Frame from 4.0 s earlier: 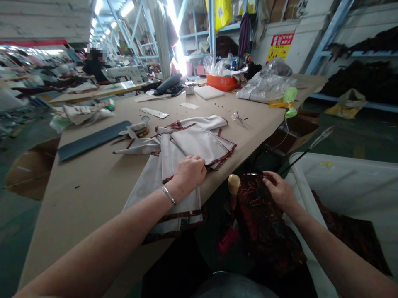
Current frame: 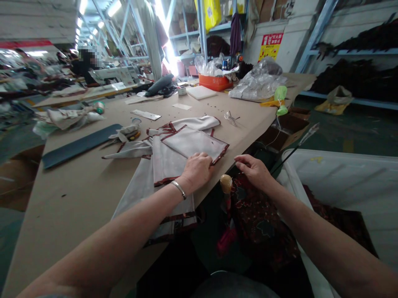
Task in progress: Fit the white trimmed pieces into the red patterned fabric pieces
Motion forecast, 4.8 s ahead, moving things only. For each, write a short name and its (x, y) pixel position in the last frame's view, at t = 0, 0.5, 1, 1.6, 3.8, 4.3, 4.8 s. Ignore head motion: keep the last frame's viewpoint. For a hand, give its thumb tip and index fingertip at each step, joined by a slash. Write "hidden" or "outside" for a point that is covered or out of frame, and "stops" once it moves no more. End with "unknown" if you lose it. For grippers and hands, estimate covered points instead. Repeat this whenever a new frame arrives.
white-lined red patterned fabric sleeve: (196, 145) (186, 143) (179, 151) (176, 156) (244, 219) (231, 198) (225, 186)
left hand: (212, 166)/(211, 166) (205, 160)/(206, 161) (186, 167)/(188, 169) (179, 172)/(182, 173) (229, 198)/(228, 202) (225, 199)/(225, 204) (214, 191)/(216, 192)
right hand: (237, 164)/(234, 161) (207, 157)/(204, 159) (201, 167)/(201, 173) (197, 172)/(194, 176) (268, 183)/(231, 202) unknown

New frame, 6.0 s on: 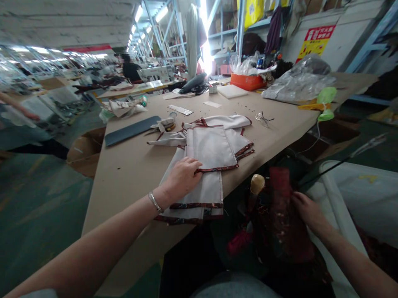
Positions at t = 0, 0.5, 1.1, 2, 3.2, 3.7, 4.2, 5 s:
white-lined red patterned fabric sleeve: (211, 149) (207, 146) (205, 146) (277, 258) (266, 182) (246, 198) (264, 165) (286, 226)
left hand: (198, 172)/(202, 168) (202, 162)/(204, 165) (193, 161)/(197, 162) (265, 212)/(254, 215) (254, 190)/(251, 184) unknown

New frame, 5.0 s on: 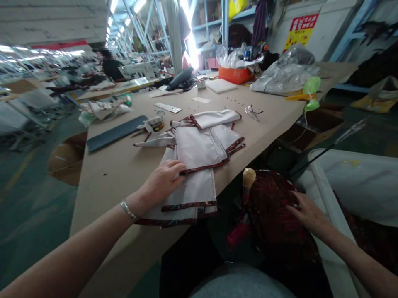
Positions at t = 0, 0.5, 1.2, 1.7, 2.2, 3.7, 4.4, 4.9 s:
white-lined red patterned fabric sleeve: (279, 215) (285, 193) stops
white-lined red patterned fabric sleeve: (198, 148) (195, 149) (192, 148) (228, 185) (274, 257) hidden (241, 183) (244, 168)
left hand: (182, 176)/(187, 169) (185, 172)/(187, 167) (176, 166)/(179, 168) (233, 194)/(228, 195) (259, 207)/(246, 217) unknown
right hand: (287, 202)/(287, 193) (218, 179)/(212, 178) (216, 149)/(212, 149) (255, 203)/(251, 206) unknown

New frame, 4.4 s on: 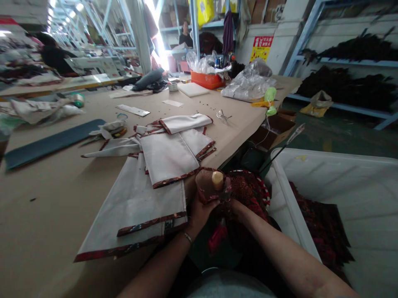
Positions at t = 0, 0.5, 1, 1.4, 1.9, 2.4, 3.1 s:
white-lined red patterned fabric sleeve: (213, 189) (206, 178) (264, 182) (234, 236) stops
white-lined red patterned fabric sleeve: (168, 157) (168, 157) (168, 157) (168, 157) (163, 159) (162, 157) (158, 155)
left hand: (218, 199)/(212, 189) (214, 201)/(218, 198) (162, 185)/(165, 179) (166, 187)/(168, 180) (163, 185)/(165, 182) (162, 186)/(166, 181) (149, 177)/(154, 177)
right hand: (219, 199)/(220, 205) (220, 181)/(214, 176) (258, 166)/(252, 170) (233, 172)/(230, 165) (175, 178)/(172, 180) (171, 178)/(171, 178) (164, 175)/(164, 171)

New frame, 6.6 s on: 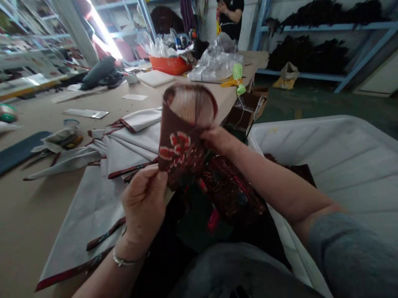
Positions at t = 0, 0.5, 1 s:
white-lined red patterned fabric sleeve: (185, 137) (223, 179) (228, 177)
left hand: (166, 175)/(167, 169) (223, 198)/(224, 188) (230, 198)/(225, 187)
right hand: (189, 130)/(186, 130) (225, 177)/(225, 174) (228, 179)/(239, 167)

